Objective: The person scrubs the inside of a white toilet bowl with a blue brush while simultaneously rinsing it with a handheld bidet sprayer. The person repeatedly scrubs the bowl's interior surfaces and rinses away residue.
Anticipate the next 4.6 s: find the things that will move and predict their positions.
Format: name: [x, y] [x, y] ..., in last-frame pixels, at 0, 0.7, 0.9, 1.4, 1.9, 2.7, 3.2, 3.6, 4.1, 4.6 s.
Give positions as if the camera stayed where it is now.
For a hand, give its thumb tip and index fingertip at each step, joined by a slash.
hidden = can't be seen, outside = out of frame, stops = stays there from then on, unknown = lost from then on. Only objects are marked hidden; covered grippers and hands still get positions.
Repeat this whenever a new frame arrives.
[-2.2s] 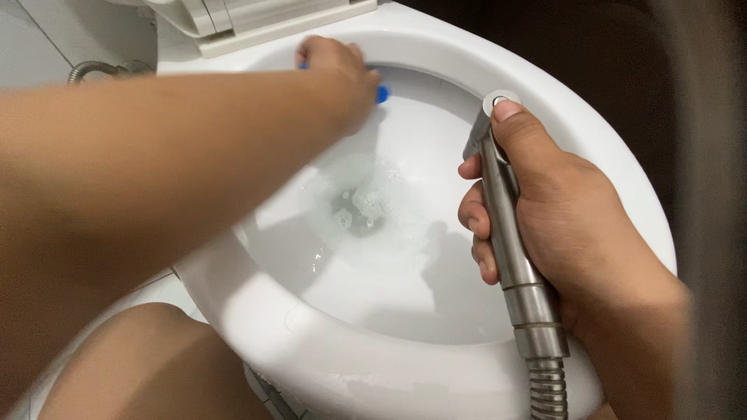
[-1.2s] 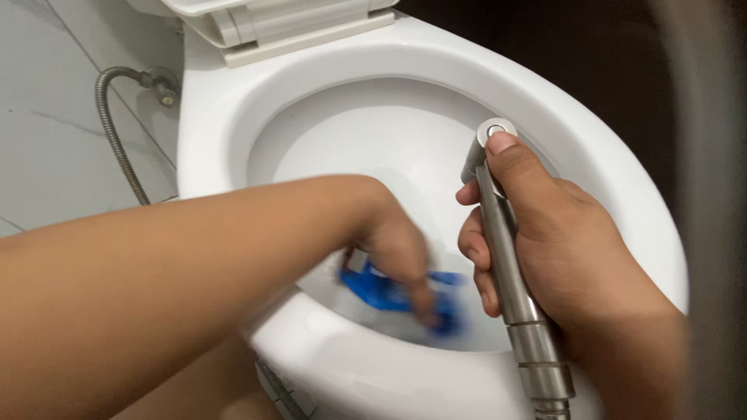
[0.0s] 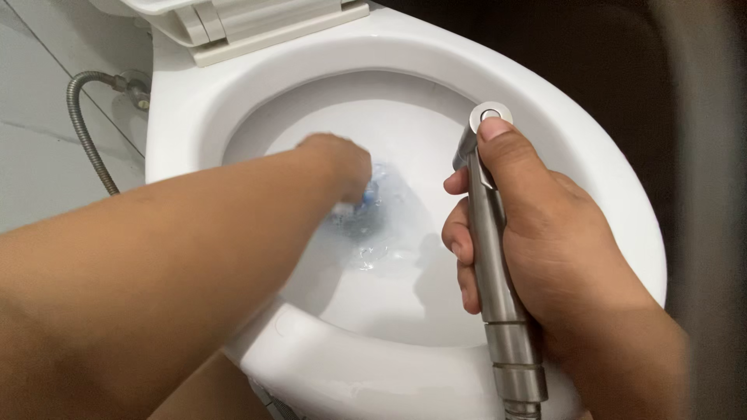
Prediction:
blue scrub brush: [364, 196] [309, 226] [401, 304] [321, 284] [276, 240] [443, 112] [438, 124] [431, 138] [418, 144] [402, 149]
metal handheld bidet sprayer: [493, 251] [494, 240] [494, 239] [494, 237] [497, 240] [479, 238] [483, 236] [479, 238] [482, 236] [488, 238]
left hand: [345, 198]/[346, 183] [308, 260]/[332, 203] [398, 331]/[405, 271] [352, 330]/[361, 291] [283, 247]/[280, 232] [489, 138]/[475, 118] [454, 157]/[446, 106] [453, 155]/[442, 119] [449, 165]/[437, 134] [430, 177]/[425, 133]
right hand: [494, 113]/[449, 192] [486, 112]/[455, 193] [487, 114]/[458, 194] [490, 114]/[454, 188] [497, 115]/[457, 191] [480, 122]/[446, 192] [488, 117]/[448, 183] [477, 116]/[446, 185] [479, 122]/[451, 190] [484, 117]/[450, 189]

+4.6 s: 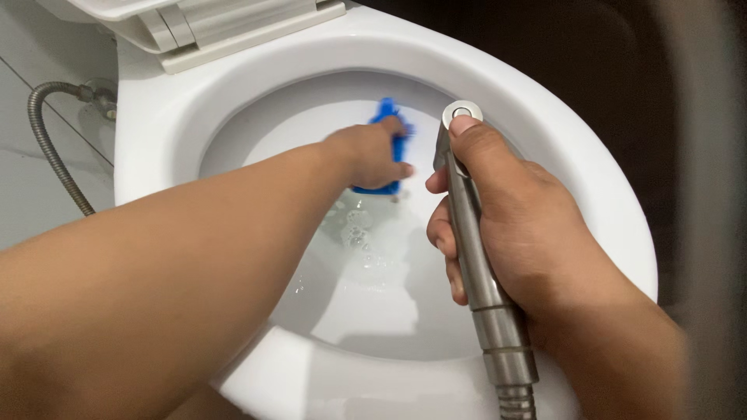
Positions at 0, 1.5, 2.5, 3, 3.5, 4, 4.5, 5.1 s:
blue scrub brush: [386, 149] [424, 155] [431, 161] [435, 241] [431, 233] [517, 165] [441, 271] [374, 317]
metal handheld bidet sprayer: [473, 243] [469, 246] [471, 245] [476, 241] [476, 236] [467, 256] [495, 253] [535, 241]
left hand: [415, 178]/[409, 133] [453, 183]/[451, 145] [474, 189]/[476, 180] [472, 245]/[476, 245] [499, 213]/[476, 231] [459, 307]/[469, 307] [498, 308]/[525, 263] [382, 367]/[439, 331]
right hand: [464, 118]/[433, 192] [462, 117]/[443, 211] [462, 113]/[433, 198] [469, 115]/[434, 189] [474, 115]/[439, 187] [463, 123]/[424, 200] [496, 110]/[443, 186] [546, 111]/[492, 177]

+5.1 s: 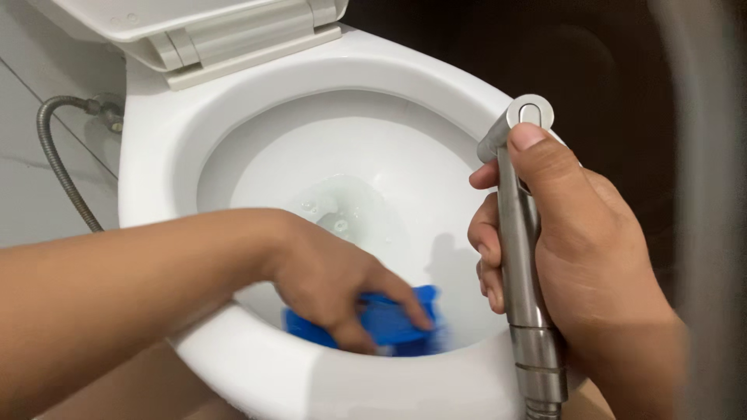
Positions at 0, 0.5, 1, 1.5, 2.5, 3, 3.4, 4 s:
blue scrub brush: [368, 323] [398, 322] [427, 320] [429, 319] [433, 310] [314, 291] [271, 233] [326, 104]
metal handheld bidet sprayer: [519, 249] [524, 248] [526, 248] [525, 249] [529, 234] [522, 229] stops
left hand: [376, 372]/[430, 337] [415, 357]/[451, 303] [433, 339]/[462, 293] [444, 339]/[459, 302] [460, 329]/[454, 274] [345, 310]/[342, 292] [277, 259]/[304, 244] [317, 144]/[343, 125]
right hand: [527, 130]/[480, 189] [539, 121]/[478, 181] [534, 124]/[479, 181] [545, 124]/[480, 182] [554, 103]/[484, 161] [547, 106]/[477, 170] [545, 114]/[479, 175] [544, 104]/[480, 167]

